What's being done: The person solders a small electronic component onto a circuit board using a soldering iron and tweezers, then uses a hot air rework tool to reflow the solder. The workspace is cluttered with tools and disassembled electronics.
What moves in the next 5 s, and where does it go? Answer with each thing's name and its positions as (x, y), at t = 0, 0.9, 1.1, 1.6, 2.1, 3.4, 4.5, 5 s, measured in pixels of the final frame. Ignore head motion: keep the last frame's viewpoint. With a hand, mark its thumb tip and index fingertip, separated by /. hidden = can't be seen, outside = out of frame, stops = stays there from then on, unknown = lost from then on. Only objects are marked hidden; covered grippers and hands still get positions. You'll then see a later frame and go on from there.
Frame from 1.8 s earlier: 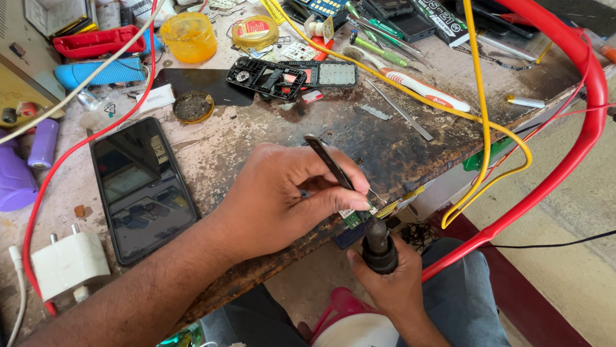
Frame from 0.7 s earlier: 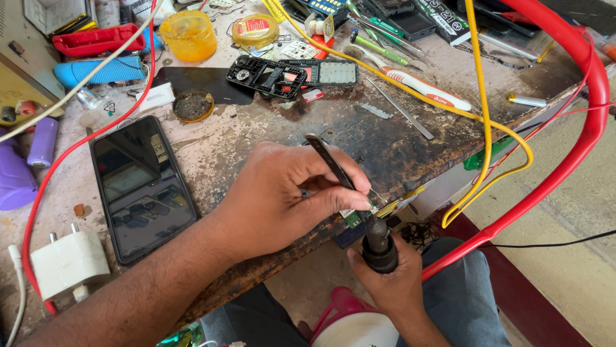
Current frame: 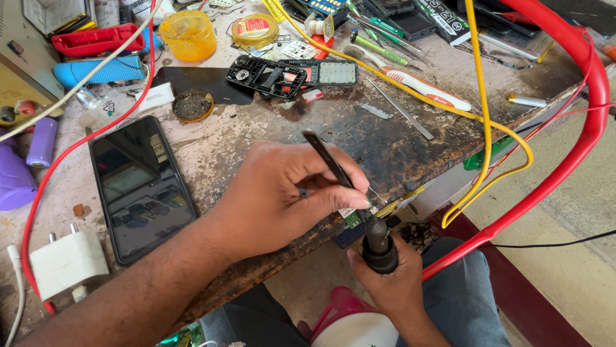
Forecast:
black tweezers: (338, 172) (319, 134) (324, 141) (329, 157) (332, 156) (337, 159) stops
left hand: (356, 197)/(357, 183) (344, 170)/(338, 151) (349, 179)/(346, 154) (349, 186)/(350, 166) (349, 180)/(353, 167) (353, 182)/(355, 170) stops

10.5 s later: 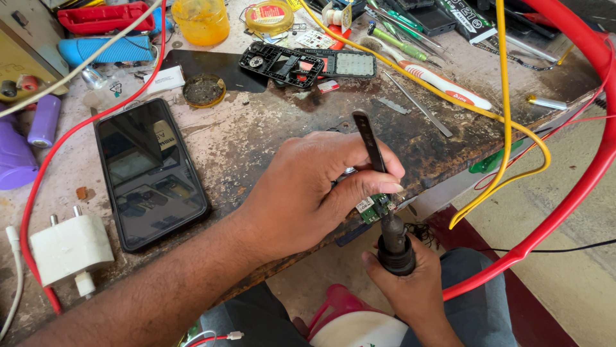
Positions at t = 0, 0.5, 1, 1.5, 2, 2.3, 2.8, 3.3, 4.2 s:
right hand: (367, 259)/(379, 251) (366, 260)/(378, 252) (366, 260)/(379, 253) (367, 260)/(379, 252) (367, 261)/(379, 253) (368, 260)/(379, 253) (373, 258)/(386, 254) (377, 256)/(391, 252) (378, 251)/(392, 244)

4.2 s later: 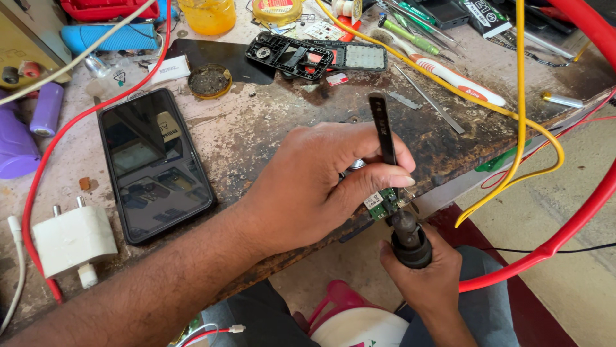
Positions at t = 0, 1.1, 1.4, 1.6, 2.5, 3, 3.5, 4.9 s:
hot air rework handpiece with red hose: (410, 240) (407, 242) (409, 243) (409, 244) (408, 245) (407, 244) (399, 247) (395, 249)
right hand: (383, 246)/(397, 239) (380, 250)/(394, 242) (381, 251)/(396, 244) (382, 252)/(398, 245) (380, 254)/(396, 245) (380, 253)/(395, 246) (369, 263)/(380, 258) (363, 270)/(369, 263)

